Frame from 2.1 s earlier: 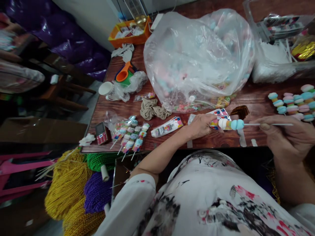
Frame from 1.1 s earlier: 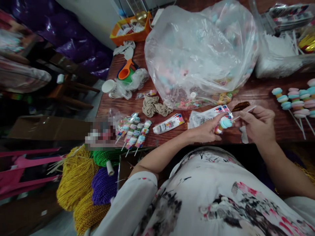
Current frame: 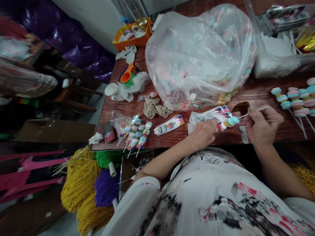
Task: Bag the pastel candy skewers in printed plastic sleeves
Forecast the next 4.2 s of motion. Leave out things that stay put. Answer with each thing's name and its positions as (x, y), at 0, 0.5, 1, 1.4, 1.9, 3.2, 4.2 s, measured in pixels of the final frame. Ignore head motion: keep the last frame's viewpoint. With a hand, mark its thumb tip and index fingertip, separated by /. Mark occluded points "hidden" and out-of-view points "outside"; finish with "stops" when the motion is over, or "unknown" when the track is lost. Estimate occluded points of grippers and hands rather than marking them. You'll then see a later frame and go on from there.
blue and white pastel candy skewer: (226, 124) (221, 132) (214, 130) (218, 106) (203, 111) (197, 117) (192, 116)
printed clear plastic sleeve: (217, 128) (213, 134) (213, 115) (213, 101) (194, 106) (190, 113) (188, 111)
left hand: (217, 133)/(217, 126) (227, 148)/(226, 139) (209, 129)/(211, 127) (210, 121)/(196, 90) (179, 84)/(191, 100) (178, 94)/(187, 107) (190, 98)/(192, 112)
right hand: (248, 108)/(249, 116) (238, 123)/(237, 124) (225, 134)/(223, 137) (229, 122)/(227, 127) (223, 125)/(221, 123) (213, 131)/(212, 133) (203, 124)/(205, 127)

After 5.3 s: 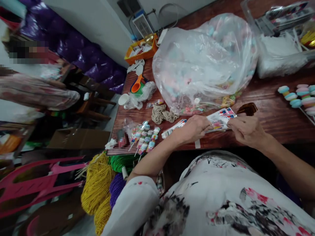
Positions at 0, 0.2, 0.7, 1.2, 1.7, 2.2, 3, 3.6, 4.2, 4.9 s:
blue and white pastel candy skewer: (212, 125) (216, 128) (213, 138) (214, 142) (208, 143) (210, 139) (214, 132) (209, 135) (218, 135) (213, 139)
printed clear plastic sleeve: (211, 125) (215, 129) (212, 140) (213, 145) (207, 146) (209, 140) (213, 133) (207, 138) (216, 138) (211, 143)
gold twist tie: hidden hidden hidden hidden hidden hidden (253, 105) (264, 108) (244, 124) (224, 129)
left hand: (212, 127)/(210, 130) (218, 128)/(217, 132) (212, 128)/(216, 131) (215, 131)/(218, 137) (217, 133)/(216, 138) (218, 144)/(214, 149) (219, 128)/(220, 131) (214, 127)/(214, 128) (225, 125)/(226, 127) (218, 129)/(219, 130)
right hand: (231, 126)/(228, 129) (228, 125)/(226, 127) (215, 128)/(214, 129) (217, 128)/(217, 131) (222, 131)/(219, 127) (223, 137)/(226, 142) (254, 100)/(252, 101) (268, 105)/(266, 105) (244, 124)/(240, 121) (231, 133)/(226, 134)

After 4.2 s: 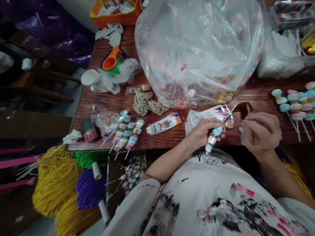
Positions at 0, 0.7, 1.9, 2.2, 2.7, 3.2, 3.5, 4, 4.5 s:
blue and white pastel candy skewer: (214, 136) (207, 140) (209, 133) (214, 131) (203, 158) (204, 142) (210, 116) (203, 130) (198, 138)
printed clear plastic sleeve: (212, 140) (205, 144) (209, 133) (214, 131) (199, 158) (203, 141) (208, 113) (200, 131) (198, 138)
gold twist tie: (241, 126) (220, 129) (213, 129) (218, 130) (218, 156) (212, 154) (215, 130) (212, 125) hidden
left hand: (224, 127)/(223, 128) (216, 131)/(215, 131) (213, 128)/(213, 134) (219, 131)/(218, 137) (219, 161)/(217, 160) (206, 155)/(203, 147) (222, 143)/(219, 140) (207, 138)/(212, 125) (197, 145)/(198, 144)
right hand: (240, 125)/(238, 122) (226, 134)/(221, 135) (216, 131)/(222, 118) (217, 133)/(219, 130) (227, 157)/(219, 159) (217, 147)/(215, 150) (216, 130)/(218, 135) (214, 130)/(214, 133) (200, 143)/(203, 141)

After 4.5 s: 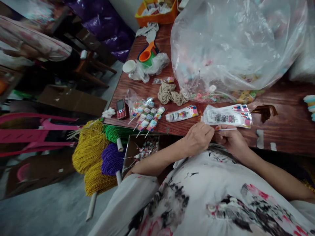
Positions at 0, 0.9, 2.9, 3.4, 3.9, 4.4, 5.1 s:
pink and white pastel candy skewer: hidden hidden hidden hidden (294, 147) (264, 141) (255, 141)
printed clear plastic sleeve: hidden (224, 111) (228, 111) (230, 112) (233, 134) (233, 132) (237, 135)
left hand: (211, 136)/(212, 136) (230, 122)/(229, 122) (228, 120)/(228, 118) (229, 120)/(225, 122) (230, 134)/(230, 135) (232, 132)/(229, 133) (239, 142)/(240, 131)
right hand: (215, 134)/(217, 133) (271, 141)/(265, 135) unknown

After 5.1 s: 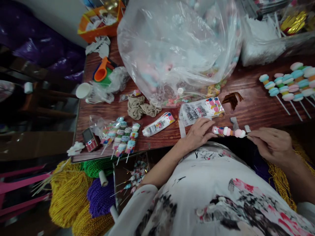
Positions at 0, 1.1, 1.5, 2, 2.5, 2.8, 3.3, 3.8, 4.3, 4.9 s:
pink and white pastel candy skewer: (230, 132) (221, 134) (219, 137) (217, 136) (215, 137) (215, 136) (215, 138) (213, 135) (213, 136) (209, 125)
printed clear plastic sleeve: (215, 130) (213, 136) (214, 138) (213, 138) (211, 137) (213, 137) (214, 138) (213, 135) (213, 136) (209, 125)
left hand: (217, 137)/(216, 126) (216, 141)/(214, 135) (223, 147)/(216, 140) (214, 143)/(215, 134) (216, 151)/(218, 125) (218, 145)/(213, 139) (210, 138)/(212, 135) (226, 146)/(220, 132) (220, 127)/(215, 129) (208, 121)/(209, 118)
right hand: (252, 138)/(247, 137) (243, 134)/(239, 136) (238, 136)/(233, 140) (234, 134)/(231, 137) (231, 135)/(228, 138) (229, 135)/(225, 138) (223, 137)/(222, 142) (234, 129)/(228, 131) (225, 127)/(223, 132) (214, 122)/(213, 125)

